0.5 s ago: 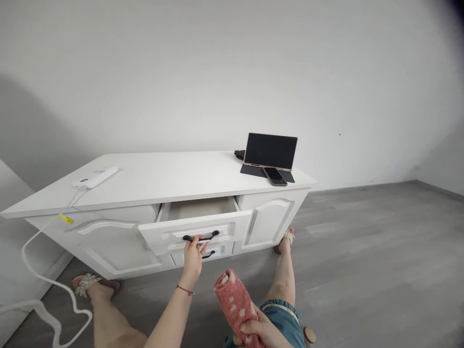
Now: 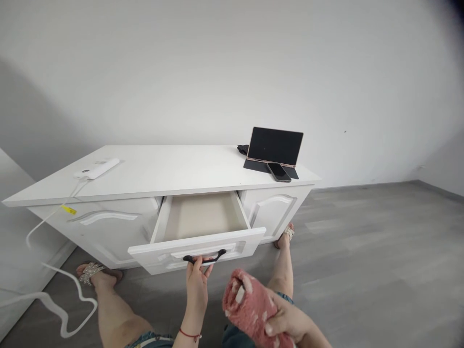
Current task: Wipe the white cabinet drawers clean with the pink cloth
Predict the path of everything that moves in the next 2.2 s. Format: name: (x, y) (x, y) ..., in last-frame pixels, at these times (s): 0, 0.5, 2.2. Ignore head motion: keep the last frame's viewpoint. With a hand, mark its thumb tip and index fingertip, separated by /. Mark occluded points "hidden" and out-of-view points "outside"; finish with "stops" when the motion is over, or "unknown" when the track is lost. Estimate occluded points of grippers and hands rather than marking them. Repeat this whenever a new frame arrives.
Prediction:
pink cloth: (226, 252) (217, 222) (206, 211)
left hand: (202, 256)/(199, 258) (201, 262)/(200, 268) (200, 264)/(199, 270)

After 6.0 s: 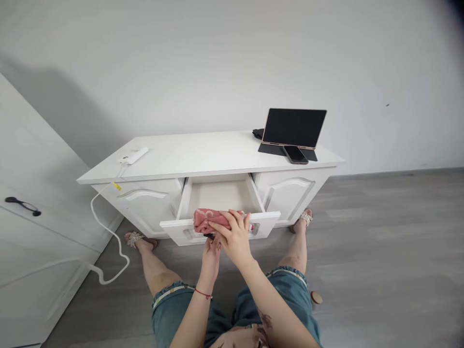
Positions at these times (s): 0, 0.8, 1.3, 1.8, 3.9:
pink cloth: (215, 220) (258, 229) (205, 233) (216, 230) hidden
right hand: (216, 230)/(209, 222) (258, 237)/(254, 234) (203, 242)/(196, 237) (219, 240)/(210, 235) unknown

